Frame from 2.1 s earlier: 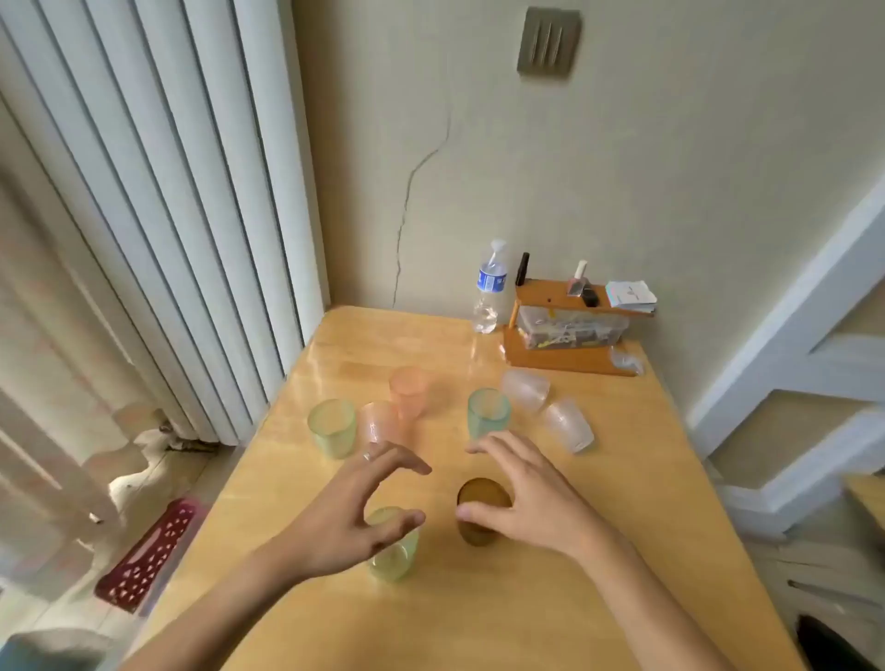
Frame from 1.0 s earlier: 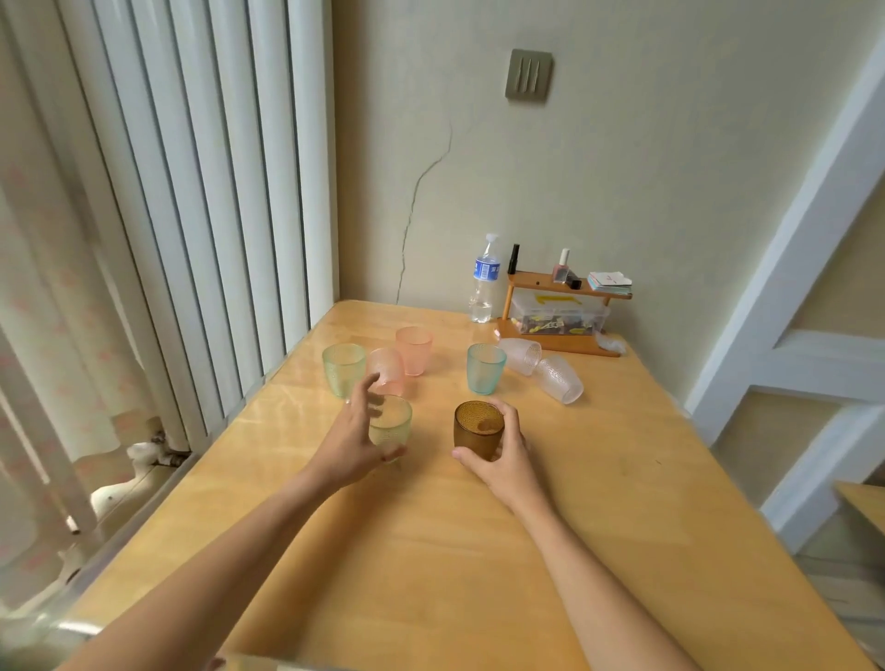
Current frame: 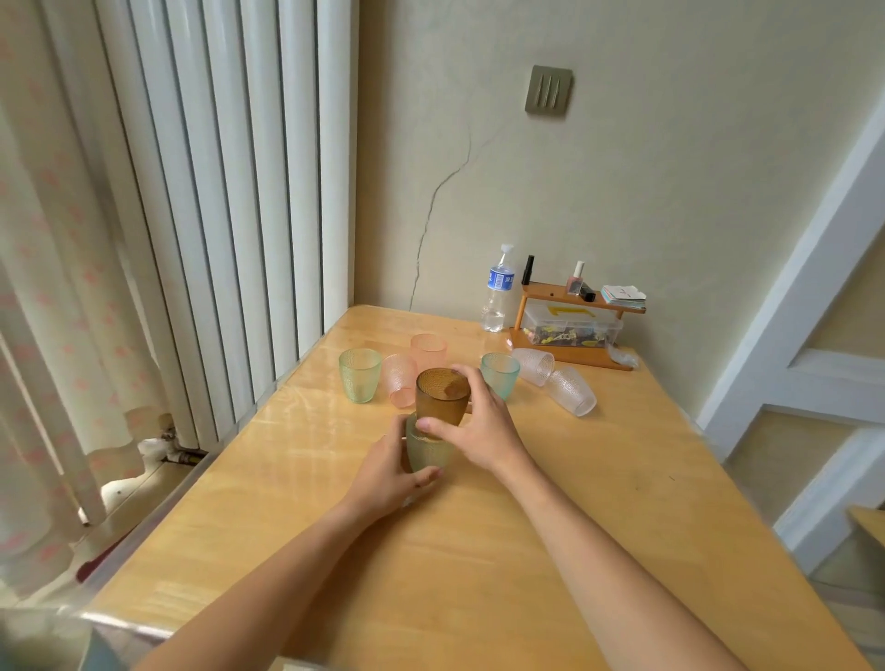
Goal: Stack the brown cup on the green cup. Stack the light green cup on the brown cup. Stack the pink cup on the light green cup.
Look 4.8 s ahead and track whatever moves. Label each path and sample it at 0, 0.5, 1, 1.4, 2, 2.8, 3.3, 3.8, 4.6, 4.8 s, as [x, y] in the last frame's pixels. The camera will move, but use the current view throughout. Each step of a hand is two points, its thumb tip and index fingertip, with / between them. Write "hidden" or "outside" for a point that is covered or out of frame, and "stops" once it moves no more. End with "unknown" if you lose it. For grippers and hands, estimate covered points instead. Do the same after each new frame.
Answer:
green plastic cup: [427, 450] [428, 458] [431, 448] [433, 446] [432, 446] [436, 452] [442, 438] stops
brown plastic cup: [441, 400] [433, 421] [434, 420] [436, 419] [435, 419] [438, 428] [443, 418] stops
light green plastic cup: [359, 375] [359, 375] [359, 375] [361, 374] [370, 358] [441, 394] [446, 388] [445, 385] [447, 386] [451, 391]
pink plastic cup: [400, 379] [400, 379] [400, 379] [400, 379] [400, 379] [400, 379] [400, 379] [400, 379] [420, 312] [454, 341]
left hand: [441, 472]/[421, 424] [438, 476]/[422, 426] [383, 445]/[398, 412] [378, 395]/[340, 354] [385, 366]/[354, 335] [442, 419]/[432, 364] [449, 407]/[438, 359] [405, 366]/[393, 349] [434, 329]/[402, 296] [463, 362]/[441, 319]
right hand: [417, 423]/[448, 370] [410, 444]/[439, 390] [406, 459]/[443, 426] [408, 460]/[442, 425] [409, 460]/[445, 424] [410, 461]/[443, 430] [419, 441]/[447, 412] stops

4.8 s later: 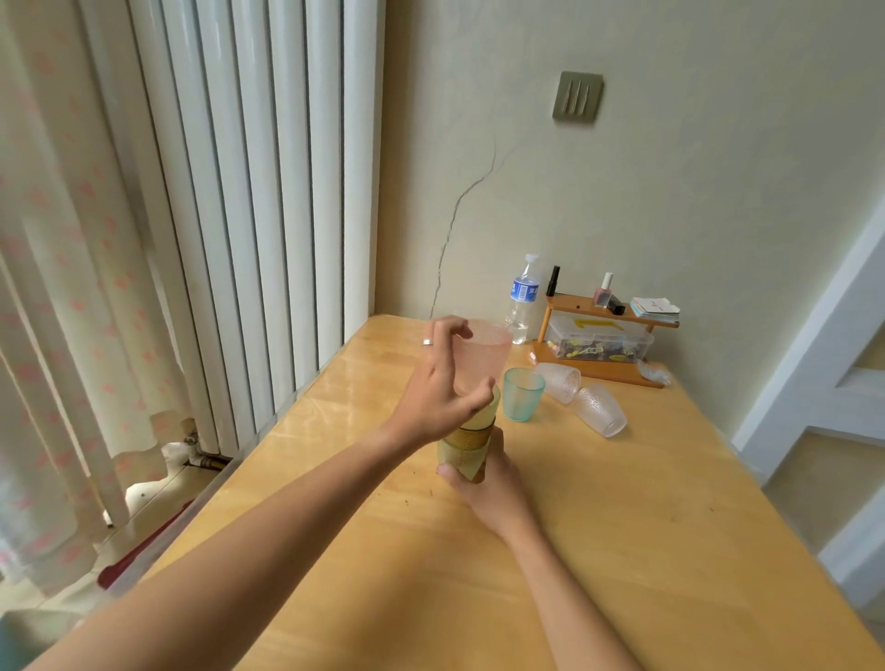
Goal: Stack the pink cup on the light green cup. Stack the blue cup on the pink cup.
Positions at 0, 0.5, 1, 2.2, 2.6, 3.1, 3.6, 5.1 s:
green plastic cup: [463, 461] [468, 462] [444, 453] [408, 433] stops
brown plastic cup: [469, 436] [470, 438] [444, 427] [410, 411] [410, 408] stops
light green plastic cup: [473, 408] [470, 416] [445, 400] [412, 387] stops
pink plastic cup: [478, 358] [472, 385] [448, 371] [414, 357] [410, 354] [414, 361] stops
pink plastic cup: [449, 366] [449, 366] hidden [451, 337] [444, 287] [411, 329] stops
blue plastic cup: [521, 394] [521, 394] [521, 394] [521, 394] [521, 394] [521, 394] [521, 394] [424, 268]
left hand: [488, 381]/[464, 335] [492, 423]/[458, 359] [471, 434]/[441, 401] [428, 410]/[401, 376] [435, 410]/[399, 369] [427, 371]/[410, 325] [430, 368]/[404, 318] [438, 343]/[399, 300]
right hand: [440, 466]/[473, 432] [441, 465]/[472, 435] [433, 477]/[455, 422] [432, 347]/[465, 326] [427, 303]/[463, 267] [400, 346]/[424, 302] [394, 343]/[424, 303] [404, 283]/[433, 239]

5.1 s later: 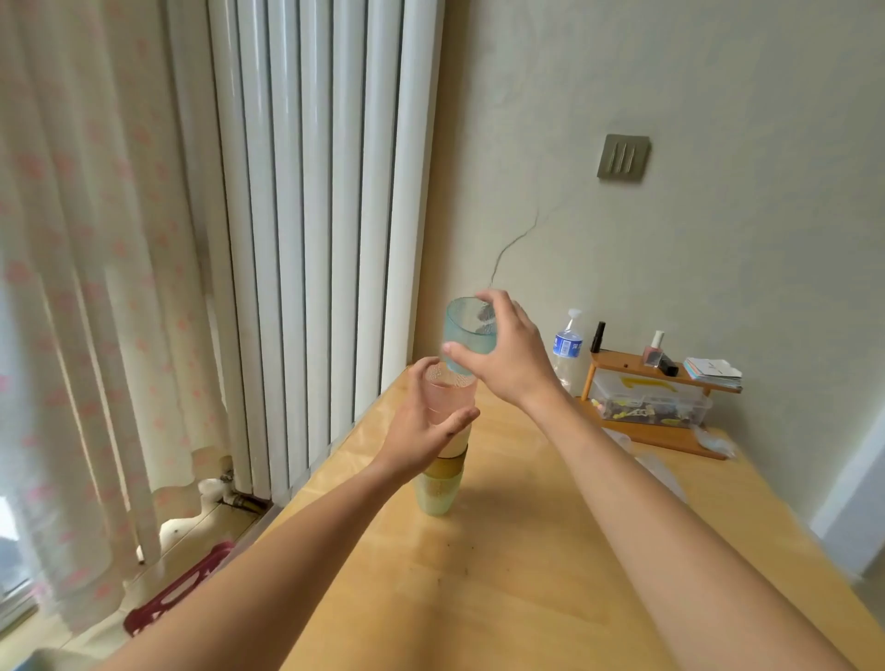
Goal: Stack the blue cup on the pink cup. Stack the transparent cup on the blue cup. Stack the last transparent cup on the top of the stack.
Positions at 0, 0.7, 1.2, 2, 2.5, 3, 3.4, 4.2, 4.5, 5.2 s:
blue plastic cup: [469, 333] [444, 371] [476, 365] [491, 362] [461, 367] [449, 372] [447, 376] [493, 363] [496, 359] [492, 372]
transparent plastic cup: [615, 439] [615, 439] [615, 439] [590, 444] [536, 354] [464, 331] [451, 342] [497, 336] [498, 333] [497, 341]
transparent plastic cup: [661, 475] [661, 475] [661, 475] [661, 475] [661, 475] [661, 475] [661, 475] [661, 475] [656, 478] [562, 339]
left hand: [479, 407]/[440, 360] [472, 404]/[435, 344] [499, 381]/[460, 348] [503, 378]/[474, 347] [482, 388]/[447, 350] [477, 396]/[440, 355] [481, 397]/[441, 354] [510, 364]/[477, 335] [509, 359]/[478, 331] [514, 371]/[475, 335]
right hand: [447, 346]/[477, 301] [425, 377]/[454, 334] [515, 377]/[524, 368] [594, 463]/[592, 418] [524, 359]/[551, 338] [446, 327]/[464, 288] [431, 344]/[447, 307] [581, 435]/[601, 413] [619, 487]/[646, 450] [535, 337]/[575, 316]

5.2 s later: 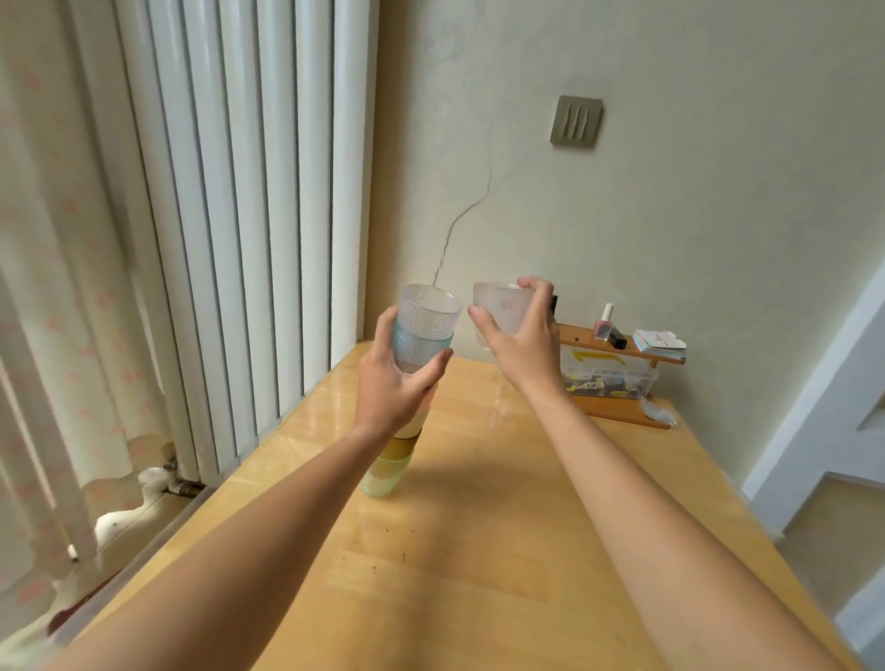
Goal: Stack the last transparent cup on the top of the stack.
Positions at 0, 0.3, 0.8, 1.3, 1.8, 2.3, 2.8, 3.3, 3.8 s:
green plastic cup: [383, 477] [383, 477] [383, 477] [383, 477] [383, 477] [380, 480] [436, 470] [468, 455] [469, 455]
brown plastic cup: [397, 447] [397, 447] [397, 447] [397, 447] [397, 447] [385, 444] [442, 435] [474, 422] [473, 424]
light green plastic cup: [407, 425] [407, 425] [407, 425] [407, 425] [407, 425] [390, 420] [446, 414] [476, 402] [475, 404]
pink plastic cup: [412, 403] [412, 403] [412, 403] [412, 403] [412, 403] [392, 396] [448, 392] [481, 381] [480, 382]
pink plastic cup: [416, 378] [416, 378] [416, 378] [416, 378] [416, 378] [393, 372] [451, 368] [486, 359] [484, 360]
blue plastic cup: [420, 347] [403, 348] [385, 347] [381, 349] [381, 348] [388, 345] [452, 343] [492, 335] [489, 336]
transparent plastic cup: [427, 314] [403, 311] [373, 308] [372, 316] [370, 313] [378, 314] [450, 316] [497, 310] [495, 311]
transparent plastic cup: [501, 311] [459, 252] [388, 245] [369, 282] [370, 280] [381, 280] [453, 283] [501, 281] [499, 281]
left hand: [450, 346]/[410, 308] [430, 345]/[390, 306] [412, 341]/[373, 304] [409, 353]/[372, 306] [411, 354]/[386, 321] [407, 461]/[388, 387] [459, 455]/[447, 397] [494, 443]/[482, 390] [498, 443]/[476, 383]
right hand: [474, 309]/[518, 287] [429, 250]/[486, 227] [365, 257]/[421, 215] [354, 293]/[398, 258] [345, 310]/[399, 261] [349, 373]/[395, 319] [420, 369]/[460, 321] [465, 359]/[496, 323] [462, 371]/[498, 336]

